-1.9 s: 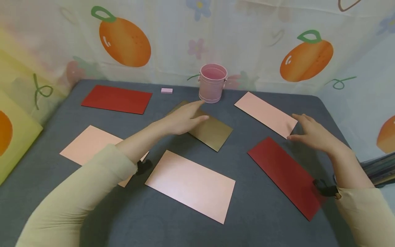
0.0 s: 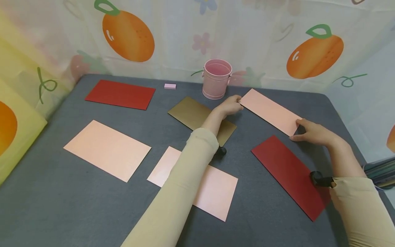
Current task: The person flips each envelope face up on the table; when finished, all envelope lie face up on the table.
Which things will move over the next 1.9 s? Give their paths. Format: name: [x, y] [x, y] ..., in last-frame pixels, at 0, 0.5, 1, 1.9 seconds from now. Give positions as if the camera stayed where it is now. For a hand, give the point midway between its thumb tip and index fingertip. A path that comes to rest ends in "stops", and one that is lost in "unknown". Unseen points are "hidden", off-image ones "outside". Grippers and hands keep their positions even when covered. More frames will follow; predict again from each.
pink envelope: [270, 112] [270, 112] [272, 111] [277, 107]
left hand: [238, 102] [237, 101] [242, 99] [245, 92]
right hand: [288, 129] [288, 129] [285, 128] [301, 114]

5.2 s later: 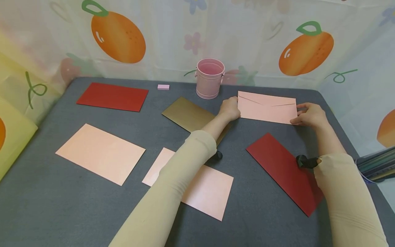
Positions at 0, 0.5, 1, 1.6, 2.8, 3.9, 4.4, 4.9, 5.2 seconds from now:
dark red envelope: [286, 172] [286, 172] [286, 172] [286, 172] [287, 172] [290, 165] [294, 145] [284, 131] [280, 125]
left hand: [235, 110] [232, 113] [236, 107] [259, 130] [253, 146] [251, 142] [254, 129] [244, 120] [238, 117]
right hand: [288, 114] [287, 116] [289, 113] [283, 124] [285, 162] [288, 150] [297, 137] [311, 133] [312, 135]

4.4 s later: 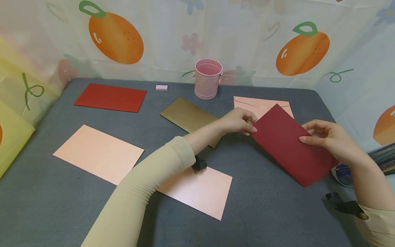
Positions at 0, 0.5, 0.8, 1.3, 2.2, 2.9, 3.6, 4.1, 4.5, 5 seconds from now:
dark red envelope: [292, 144] [282, 130] [278, 125] [278, 117] [266, 120] [276, 135] [275, 142] [273, 144] stops
left hand: [252, 129] [242, 120] [236, 117] [234, 114] [231, 109] [238, 119] [239, 128] [238, 129] stops
right hand: [295, 136] [308, 132] [309, 134] [312, 129] [301, 131] [301, 125] [298, 132] [294, 137] stops

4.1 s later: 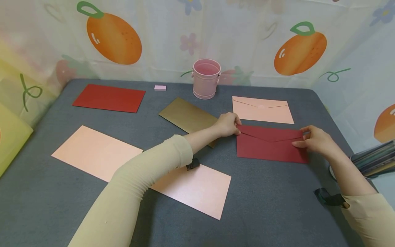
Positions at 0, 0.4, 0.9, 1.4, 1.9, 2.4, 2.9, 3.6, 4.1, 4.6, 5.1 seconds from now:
left hand: [237, 129] [236, 130] [237, 131] [238, 131] [229, 116] [191, 102] [162, 105] [163, 113] stops
right hand: [292, 136] [292, 137] [291, 137] [292, 137] [282, 126] [252, 120] [225, 125] [207, 137] [209, 138] unknown

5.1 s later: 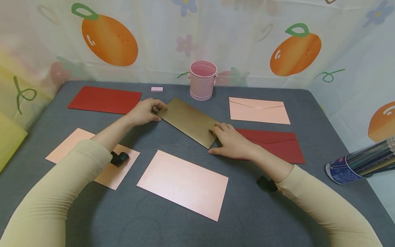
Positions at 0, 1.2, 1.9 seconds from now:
gold envelope: [189, 122] [189, 117] [193, 111]
left hand: [161, 113] [159, 104] [158, 94]
right hand: [205, 139] [207, 135] [219, 117]

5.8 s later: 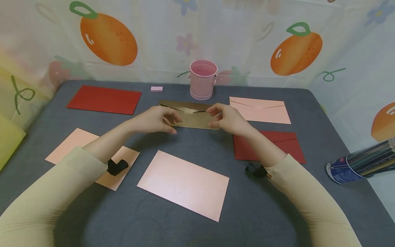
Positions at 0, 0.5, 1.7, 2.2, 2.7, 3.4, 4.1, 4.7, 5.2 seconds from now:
pink envelope: [184, 185] [184, 185] [184, 184] [184, 184] [187, 175] [190, 163] [189, 159] [188, 148] [187, 138]
left hand: [175, 127] [177, 154] [167, 165] [164, 164] [163, 158] [164, 143] [164, 140] [157, 129] [158, 123]
right hand: [204, 118] [203, 147] [206, 175] [208, 177] [209, 164] [211, 151] [211, 148] [219, 142] [219, 135]

